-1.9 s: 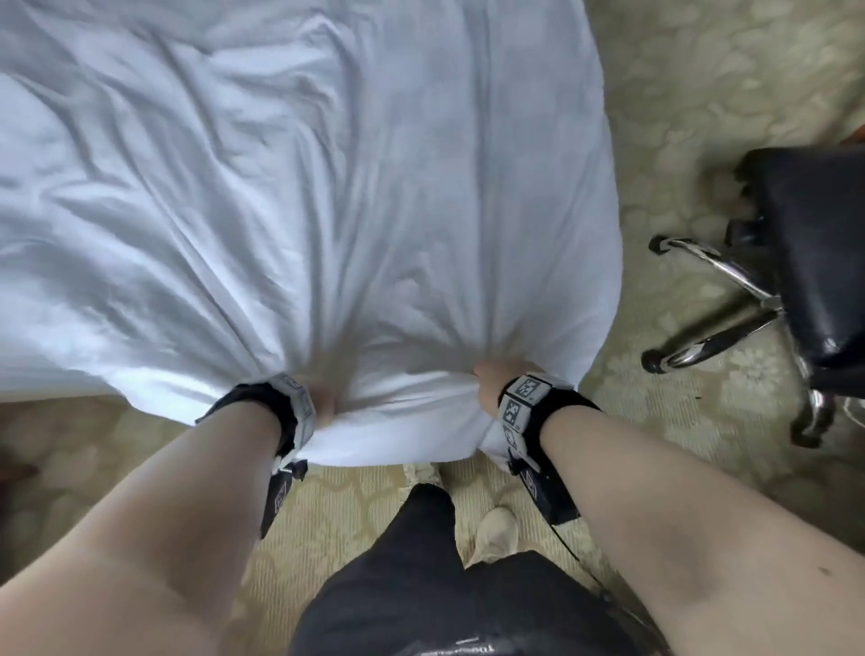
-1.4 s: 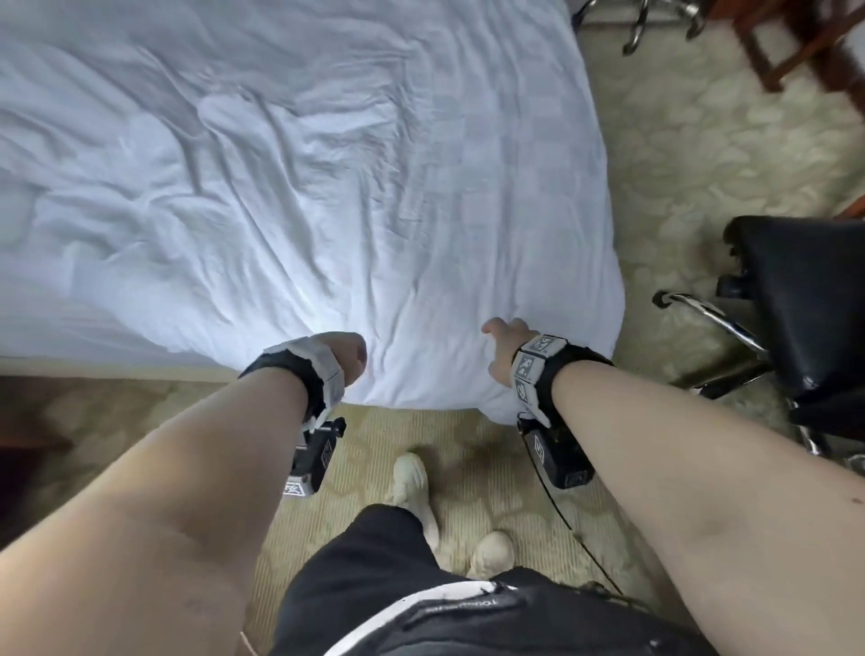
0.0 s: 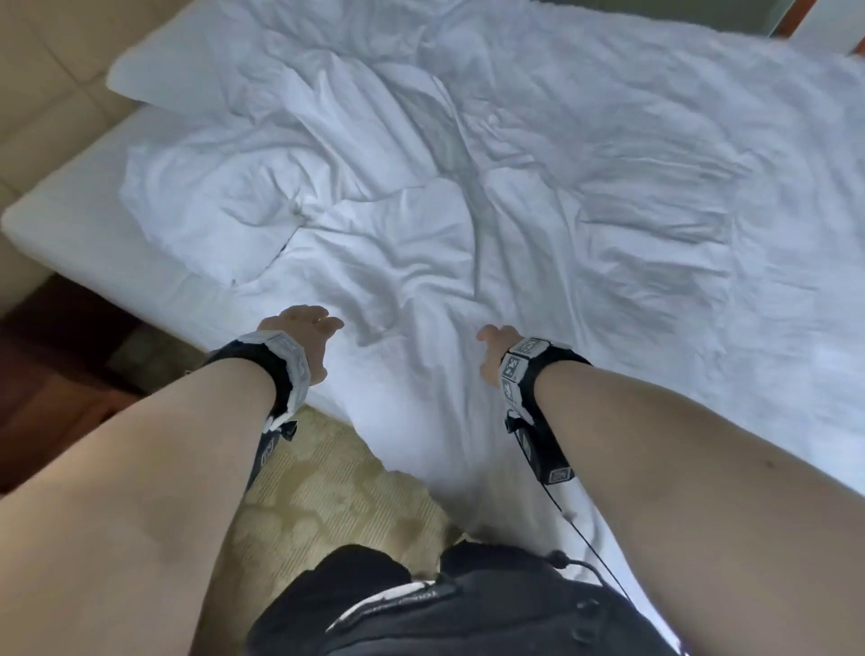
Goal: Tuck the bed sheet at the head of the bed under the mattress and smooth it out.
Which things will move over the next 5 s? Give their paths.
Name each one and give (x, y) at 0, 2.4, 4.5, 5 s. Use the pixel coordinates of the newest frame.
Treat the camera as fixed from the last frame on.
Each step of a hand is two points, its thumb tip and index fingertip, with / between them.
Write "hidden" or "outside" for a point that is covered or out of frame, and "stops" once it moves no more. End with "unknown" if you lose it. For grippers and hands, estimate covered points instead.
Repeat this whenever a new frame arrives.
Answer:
white bed sheet: (541, 216) (541, 216) (128, 55) (171, 86)
left hand: (317, 364)/(339, 317) (93, 247)/(108, 233) outside (50, 218)/(42, 202)
right hand: (489, 370)/(484, 339) (230, 308)/(252, 274) unknown

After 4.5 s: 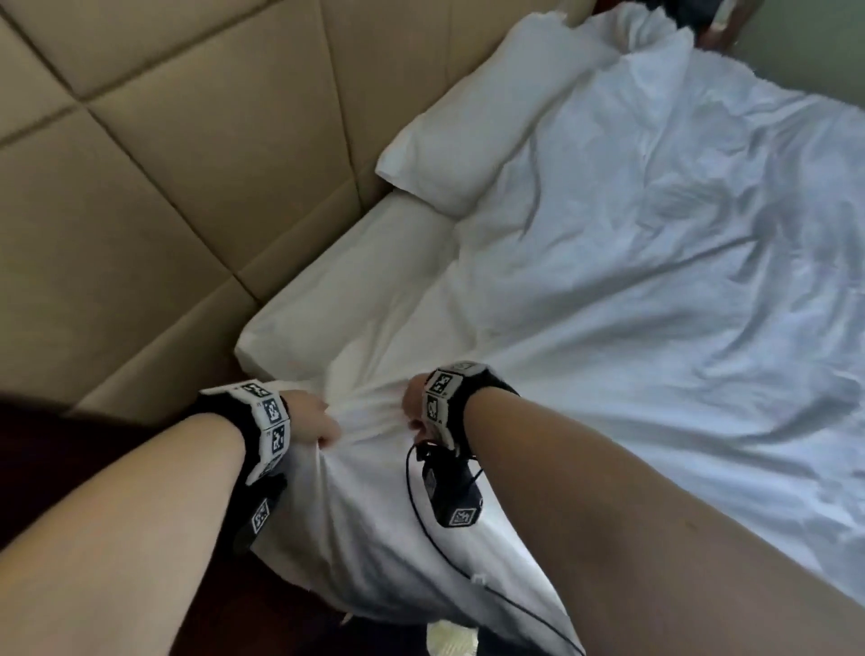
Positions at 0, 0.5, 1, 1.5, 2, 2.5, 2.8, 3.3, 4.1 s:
white bed sheet: (649, 298) (585, 278) (548, 293) (532, 280) (558, 320) (667, 384) (761, 507) (640, 500) (626, 352)
left hand: (335, 440)/(321, 433) (347, 401)/(320, 356) (359, 437)/(358, 401) (297, 412)/(286, 420) (338, 344)/(330, 375) (381, 508)/(368, 452) (403, 495)/(401, 464) (140, 430)/(108, 427) (298, 399)/(289, 372)

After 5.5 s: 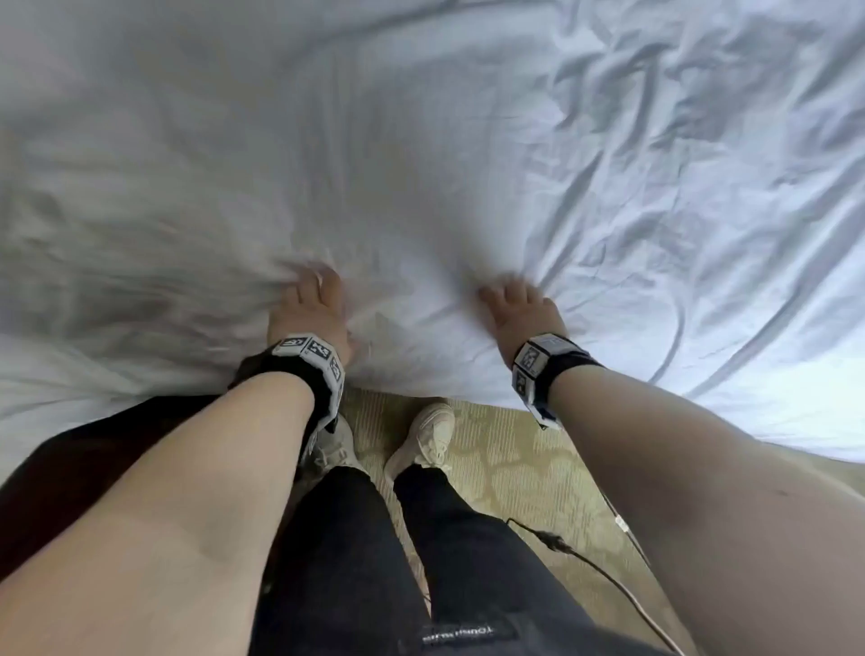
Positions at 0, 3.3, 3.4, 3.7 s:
white bed sheet: (487, 176) outside outside outside
left hand: (355, 337)/(322, 270) outside outside outside
right hand: (504, 325)/(487, 280) outside outside outside

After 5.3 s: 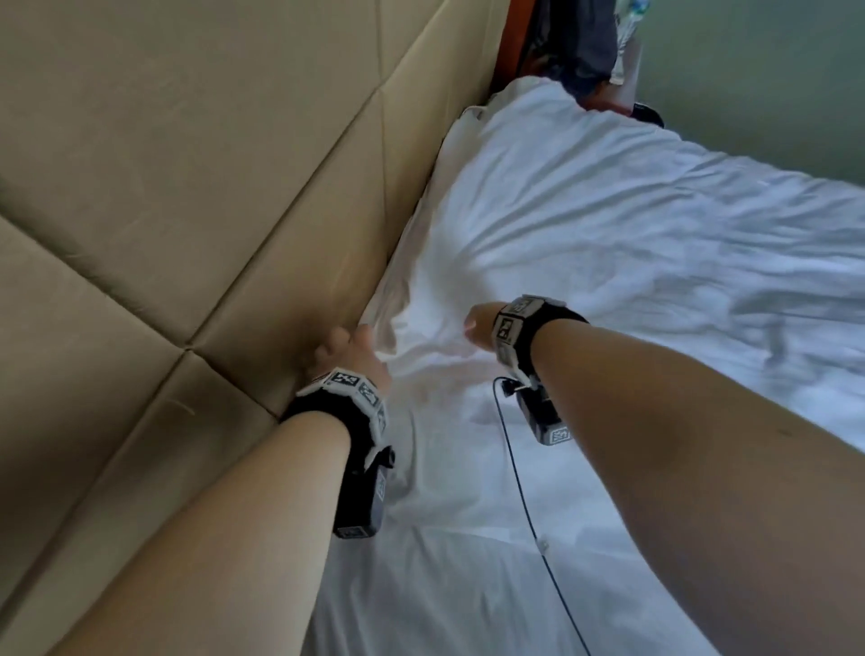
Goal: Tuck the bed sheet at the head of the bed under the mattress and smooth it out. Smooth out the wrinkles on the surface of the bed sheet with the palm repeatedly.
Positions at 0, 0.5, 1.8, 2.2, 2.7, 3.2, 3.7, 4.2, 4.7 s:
white bed sheet: (635, 284) (611, 293) (663, 365) (636, 476) (604, 568) (557, 585) (508, 512) (559, 552) (574, 482)
left hand: (377, 360)/(369, 335) (432, 440)/(431, 358) (396, 481)/(385, 415) outside/(386, 562) outside outside outside/(352, 604) outside outside/(399, 600)
right hand: (467, 333)/(470, 322) (459, 382)/(457, 314) (501, 449)/(481, 414) (450, 650)/(454, 542) outside outside (393, 624)/(397, 539) outside (528, 524)/(525, 449)

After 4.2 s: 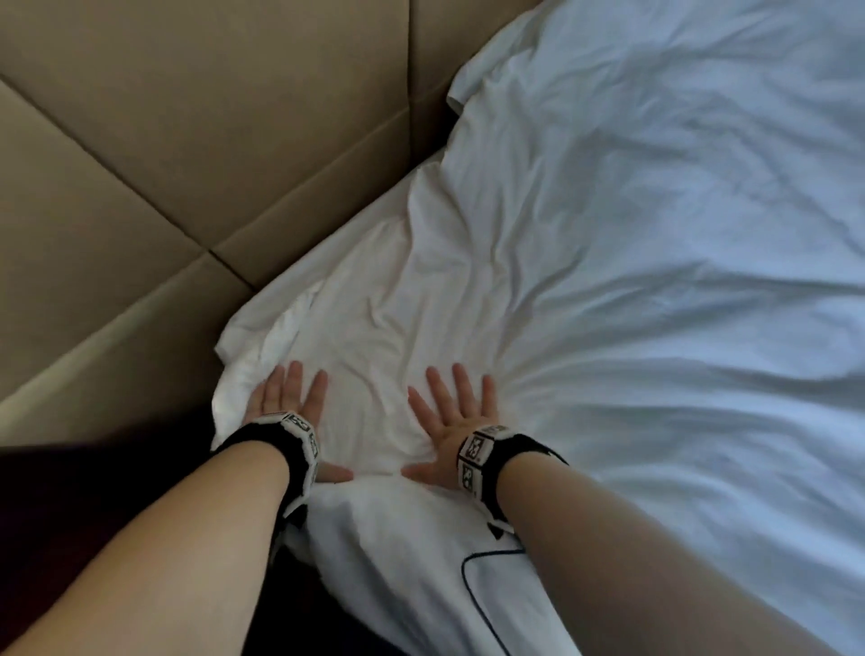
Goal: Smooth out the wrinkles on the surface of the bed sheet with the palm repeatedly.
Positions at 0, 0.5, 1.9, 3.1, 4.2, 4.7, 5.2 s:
white bed sheet: (635, 284) (700, 204) (684, 234) (446, 425) (557, 357) (776, 558) (792, 609)
left hand: (358, 466)/(318, 367) (492, 322)/(455, 231) (502, 370)/(474, 313) (343, 425)/(304, 374) (306, 484)/(270, 399) outside/(479, 611) outside/(662, 654)
right hand: (402, 472)/(409, 393) (620, 229)/(656, 155) (514, 359)/(535, 303) (391, 366)/(417, 307) (362, 517)/(342, 443) outside outside

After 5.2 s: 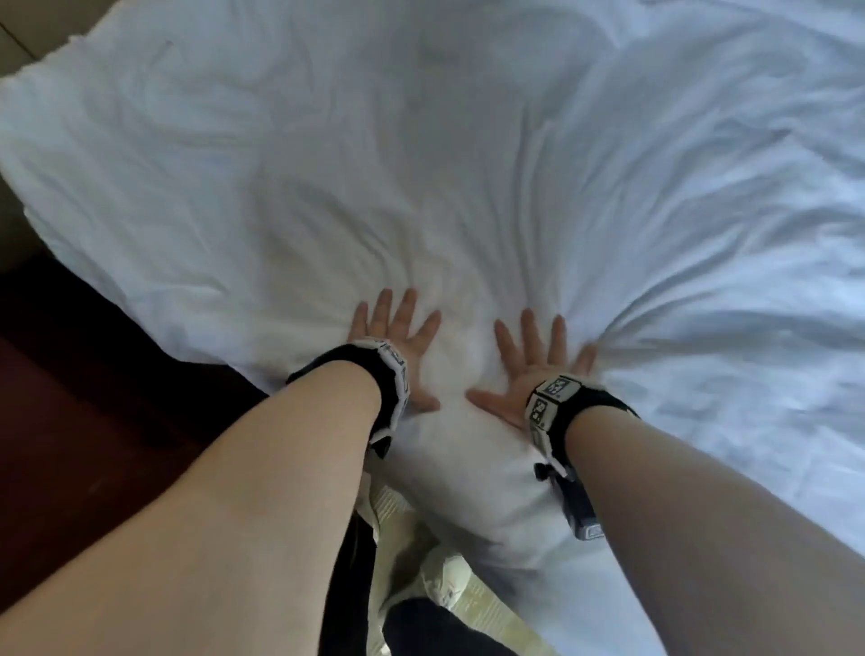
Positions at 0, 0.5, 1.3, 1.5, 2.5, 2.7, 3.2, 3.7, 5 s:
white bed sheet: (514, 216) (607, 48) (517, 12) (513, 51) (569, 225) (566, 208) (498, 33) (422, 114) (575, 363)
left hand: (441, 398)/(435, 304) (393, 178)/(375, 96) (473, 127)/(468, 59) (466, 185)/(456, 109) (479, 433)/(459, 343) (452, 464)/(450, 384) (332, 187)/(316, 106) (255, 302)/(264, 215) (454, 501)/(479, 413)
right hand: (467, 396)/(496, 322) (513, 221)/(549, 149) (490, 77)/(535, 49) (497, 161)/(550, 139) (531, 428)/(569, 339) (526, 467)/(568, 373) (385, 166)/(417, 91) (296, 326)/(315, 254) (513, 527)/(571, 464)

